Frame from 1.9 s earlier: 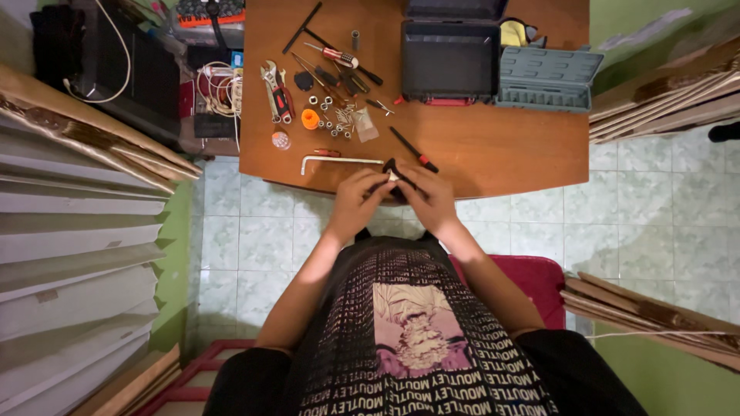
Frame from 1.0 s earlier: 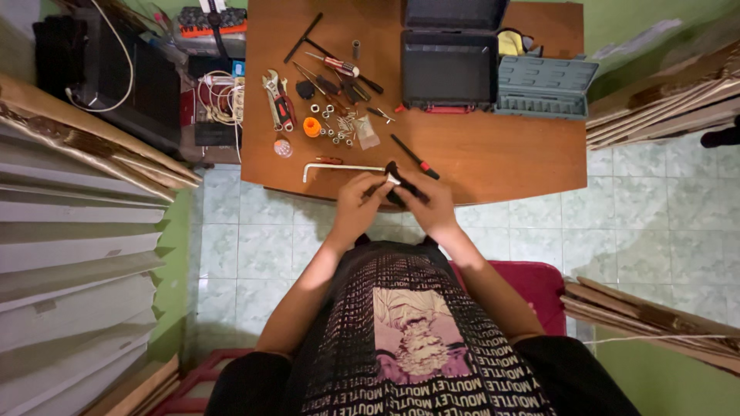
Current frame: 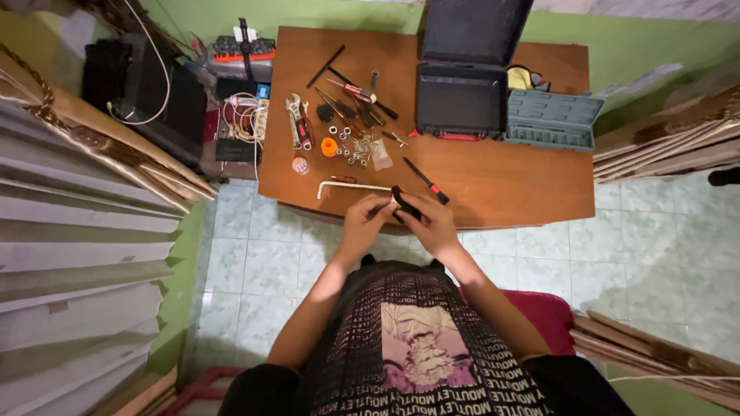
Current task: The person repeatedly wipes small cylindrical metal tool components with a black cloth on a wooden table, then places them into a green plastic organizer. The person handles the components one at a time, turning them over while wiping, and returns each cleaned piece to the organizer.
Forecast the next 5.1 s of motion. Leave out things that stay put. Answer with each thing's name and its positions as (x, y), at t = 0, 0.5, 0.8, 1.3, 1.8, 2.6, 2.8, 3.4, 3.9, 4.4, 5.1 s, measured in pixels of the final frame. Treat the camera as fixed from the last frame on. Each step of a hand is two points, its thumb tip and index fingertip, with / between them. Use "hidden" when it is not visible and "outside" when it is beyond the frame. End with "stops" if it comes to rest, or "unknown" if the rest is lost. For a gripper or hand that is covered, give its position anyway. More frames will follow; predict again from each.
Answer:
black cloth: (405, 205) (406, 211) (404, 206) (408, 214) (408, 214) (409, 217) (412, 220) (432, 214) (470, 205) (498, 209) (517, 211)
silver metal socket: (394, 200) (400, 199) (400, 201) (403, 205) (402, 203) (403, 207) (406, 210) (427, 204) (461, 206) (492, 211) (513, 222)
left hand: (392, 207)/(394, 202) (397, 210)/(399, 203) (394, 205)/(397, 200) (400, 216)/(401, 207) (401, 217)/(401, 206) (401, 221)/(402, 210) (403, 223)/(404, 212) (421, 213)/(422, 204) (457, 213)/(458, 210) (487, 223)/(487, 213) (511, 240)/(517, 228)
right hand: (403, 216)/(403, 196) (407, 207)/(403, 195) (407, 216)/(405, 192) (410, 209)/(407, 199) (414, 204)/(406, 198) (413, 217)/(409, 202) (414, 215)/(410, 204) (438, 211)/(430, 194) (466, 219)/(468, 199) (508, 218)/(503, 206) (526, 232)/(524, 218)

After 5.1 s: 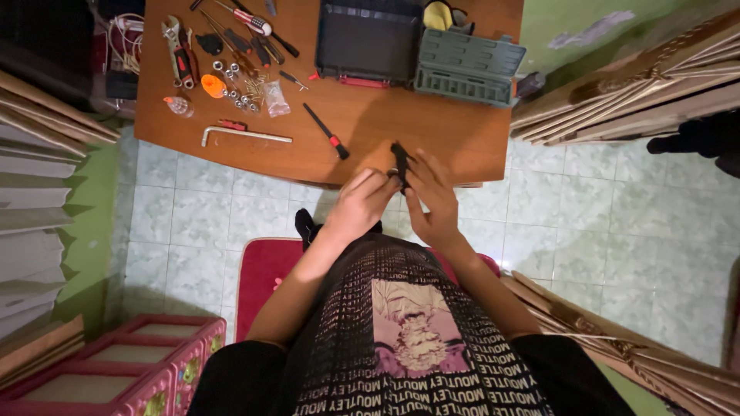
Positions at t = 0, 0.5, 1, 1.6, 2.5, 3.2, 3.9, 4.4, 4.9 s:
black cloth: (400, 164) (416, 176) (421, 181) (419, 177) (429, 188) (435, 183) (444, 179) (440, 186) (437, 178)
silver metal socket: (394, 176) (410, 188) (417, 189) (414, 183) (424, 186) (418, 175) (415, 169) stops
left hand: (390, 196)/(396, 183) (403, 206)/(410, 194) (404, 205)/(419, 190) (413, 202)/(418, 189) (420, 198)/(422, 185) (414, 185)/(420, 179) (402, 169)/(409, 178) (402, 175)/(411, 173) (398, 164)/(412, 177)
right hand: (409, 187)/(407, 172) (424, 194)/(418, 177) (434, 185)/(422, 175) (429, 189)/(423, 169) (435, 181)/(422, 172) (424, 193)/(432, 170) (449, 174)/(440, 172) (424, 188)/(432, 175) (425, 190)/(430, 178)

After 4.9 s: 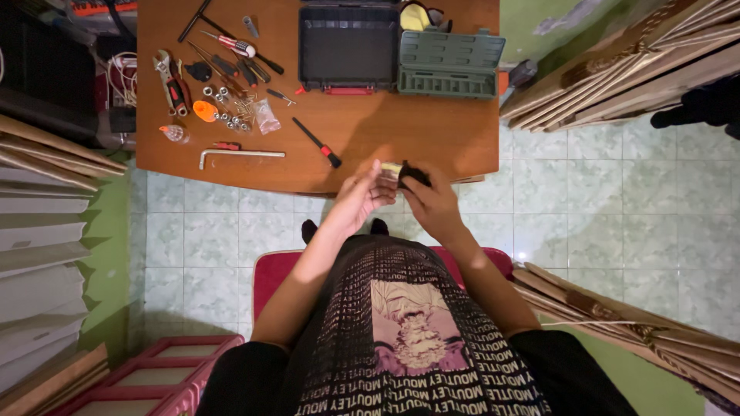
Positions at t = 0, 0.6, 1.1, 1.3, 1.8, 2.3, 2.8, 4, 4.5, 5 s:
black cloth: (413, 177) (406, 189) (398, 186) (403, 182) (396, 192) (416, 173) (388, 179) (402, 174) (397, 168) (388, 165)
silver metal socket: (391, 170) (387, 168) (384, 168) (384, 169) (380, 168) (378, 170) (378, 168) (403, 176) (389, 173) (371, 172)
left hand: (374, 167)/(390, 179) (376, 170)/(384, 158) (374, 167)/(382, 158) (376, 167)/(384, 163) (371, 172)/(373, 157) (367, 172)/(372, 152) (367, 167)/(382, 160) (400, 190)/(394, 169) (388, 187)/(389, 175) (365, 184)/(363, 173)
right hand: (403, 190)/(405, 177) (398, 191)/(394, 182) (398, 193)/(390, 182) (404, 194)/(393, 177) (396, 189)/(386, 183) (424, 177)/(416, 167) (389, 203)/(382, 182) (412, 180)/(410, 164) (409, 190)/(399, 175) (393, 159)/(387, 149)

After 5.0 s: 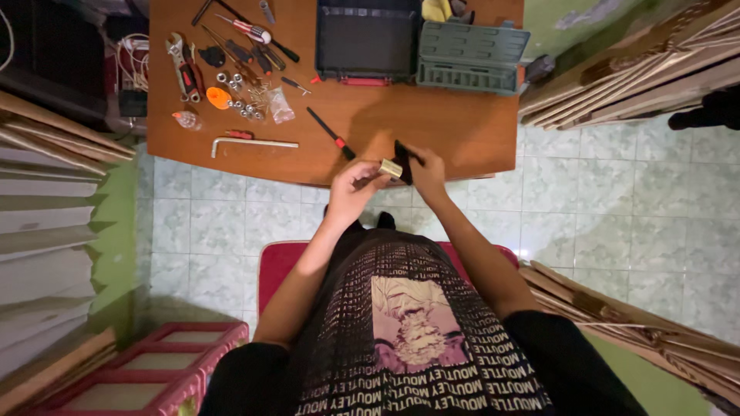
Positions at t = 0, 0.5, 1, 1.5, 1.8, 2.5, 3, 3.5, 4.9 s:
black cloth: (404, 161) (383, 154) (378, 148) (384, 156) stops
silver metal socket: (391, 169) (347, 156) (337, 161) (332, 176) (328, 180) (359, 158) (437, 141) (493, 145) (515, 94)
left hand: (384, 181)/(383, 169) (344, 169)/(342, 160) (334, 172)/(333, 161) (336, 182)/(332, 174) (331, 182)/(331, 176) (354, 175)/(358, 147) (424, 151)/(430, 130) (475, 156)/(483, 132) (505, 150)/(500, 109)
right hand: (411, 155)/(405, 145) (379, 144)/(376, 136) (372, 170)/(377, 141) (344, 187)/(338, 152) (331, 188)/(329, 172) (362, 171)/(366, 152) (441, 151)/(441, 131) (497, 154)/(496, 137) (505, 105)/(510, 92)

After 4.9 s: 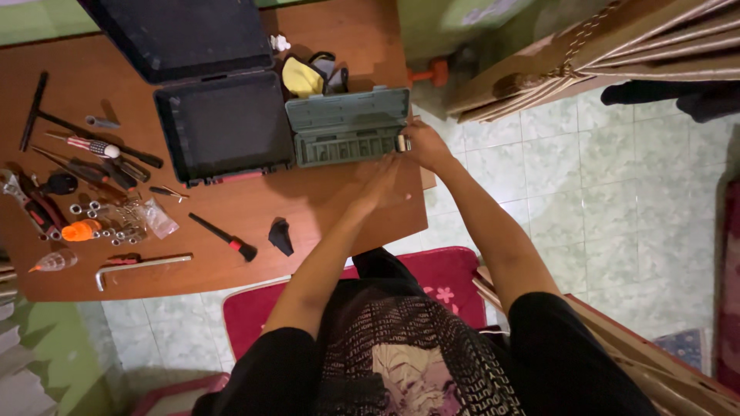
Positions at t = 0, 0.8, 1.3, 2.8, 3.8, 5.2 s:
silver metal socket: (402, 143) (401, 149) (401, 145) (400, 119) stops
left hand: (410, 198)/(397, 153) (405, 204)/(396, 162) (365, 193)/(355, 155) (344, 250)/(326, 226) (194, 304)/(183, 289) (130, 274)/(125, 285)
right hand: (397, 153)/(400, 137) (400, 158)/(399, 145) (406, 156)/(398, 135) (359, 221)/(359, 197) (207, 267)/(202, 249) (159, 223)/(150, 209)

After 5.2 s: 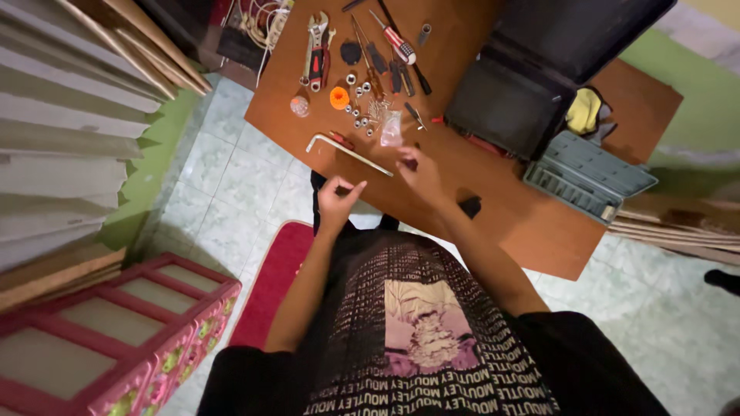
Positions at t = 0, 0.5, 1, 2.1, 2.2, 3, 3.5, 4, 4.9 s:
black cloth: (471, 206) (471, 206) (471, 206) (471, 206) (471, 206) (471, 206) (471, 206) (457, 220) (456, 218)
silver metal socket: (350, 79) (350, 79) (350, 79) (358, 79) (357, 83) (418, 182) (426, 211) (421, 203) (421, 201)
left hand: (363, 186)/(351, 191) (347, 137)/(342, 132) (346, 126)/(341, 118) (339, 128)/(335, 121) (342, 131)/(337, 123) (410, 194)/(419, 167) (421, 221)/(426, 200) (422, 214)/(420, 196) (423, 214)/(420, 196)
right hand: (398, 164)/(400, 150) (380, 115)/(382, 100) (356, 91)/(359, 80) (356, 81)/(363, 70) (361, 90)/(366, 77) (425, 177)/(420, 179) (445, 195)/(440, 198) (442, 220)/(449, 214) (443, 221)/(449, 213)

